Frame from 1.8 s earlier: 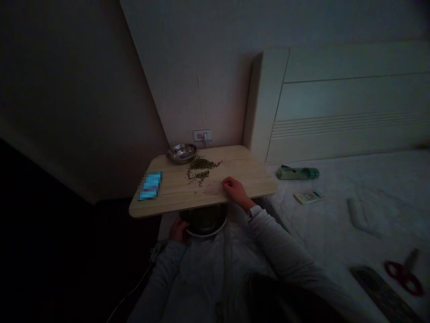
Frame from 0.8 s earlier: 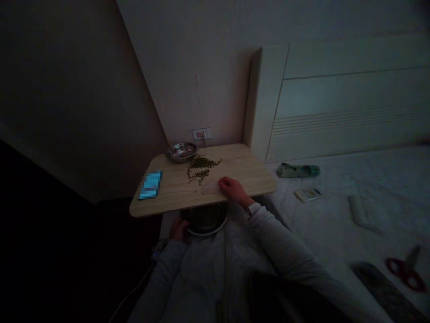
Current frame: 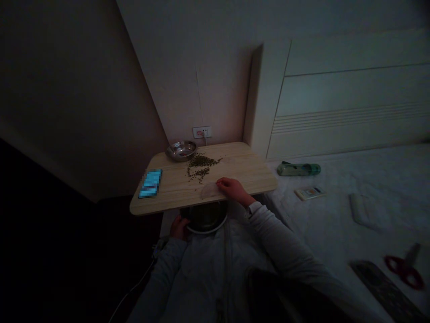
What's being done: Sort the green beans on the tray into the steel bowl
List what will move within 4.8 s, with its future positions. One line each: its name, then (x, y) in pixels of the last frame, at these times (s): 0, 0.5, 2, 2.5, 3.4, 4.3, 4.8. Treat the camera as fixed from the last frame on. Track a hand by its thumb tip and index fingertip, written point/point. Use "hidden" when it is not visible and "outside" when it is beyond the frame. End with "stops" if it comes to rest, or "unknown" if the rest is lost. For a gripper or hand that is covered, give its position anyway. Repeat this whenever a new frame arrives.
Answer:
translucent plastic scraper: (209, 190) (209, 191) (206, 185) (205, 186) (203, 188) (201, 189) (193, 193)
left hand: (190, 220)/(187, 216) (190, 220)/(187, 216) (190, 220)/(187, 216) (189, 220)/(186, 218) (188, 219)/(184, 219) (188, 220)/(184, 220) (186, 220)/(181, 222)
right hand: (218, 185)/(215, 185) (218, 186)/(215, 186) (216, 184)/(214, 184) (214, 182)/(213, 183) (213, 184)/(210, 184) (210, 184)/(208, 185) (203, 188)/(199, 187)

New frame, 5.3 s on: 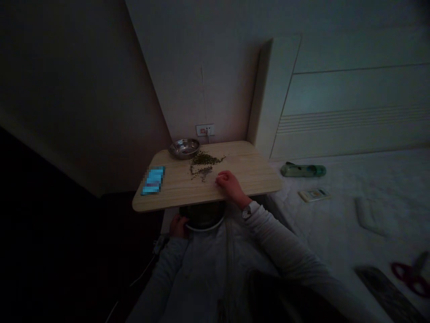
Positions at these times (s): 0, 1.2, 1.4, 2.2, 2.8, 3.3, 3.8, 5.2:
translucent plastic scraper: (210, 178) (217, 179) (225, 170) (213, 161) (205, 169) (205, 173) (206, 176) (206, 183)
small batch of green mung beans: (204, 172) (204, 172) (204, 172) (204, 172) (203, 172) (203, 174) (203, 177) (204, 184)
right hand: (217, 180)/(215, 176) (227, 181)/(222, 181) (234, 172)/(229, 172) (218, 165)/(215, 163) (214, 173)/(210, 172) (213, 176)/(209, 174) (214, 178)/(210, 176) (217, 184)/(211, 182)

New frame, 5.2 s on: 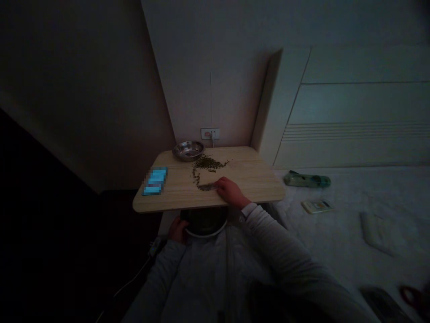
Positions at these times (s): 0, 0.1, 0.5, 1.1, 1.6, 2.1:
translucent plastic scraper: (208, 187) (207, 188) (207, 192) (237, 174) (231, 187) (224, 197)
right hand: (219, 189)/(213, 186) (220, 190)/(213, 188) (220, 192)/(213, 191) (243, 179)/(240, 177) (241, 187)/(237, 187) (233, 198)/(230, 197)

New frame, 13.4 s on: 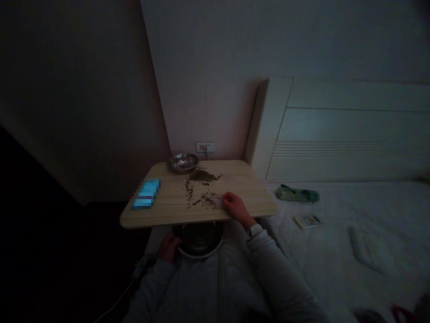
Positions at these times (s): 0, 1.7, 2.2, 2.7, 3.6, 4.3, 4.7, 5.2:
translucent plastic scraper: (216, 198) (214, 197) (212, 198) (212, 197) (209, 199) (215, 198) (215, 199) (226, 200)
right hand: (223, 201)/(222, 202) (222, 197)/(221, 199) (221, 197)/(219, 198) (220, 198)/(218, 200) (216, 200)/(215, 201) (223, 197)/(222, 200) (223, 197)/(222, 200) (233, 197)/(232, 200)

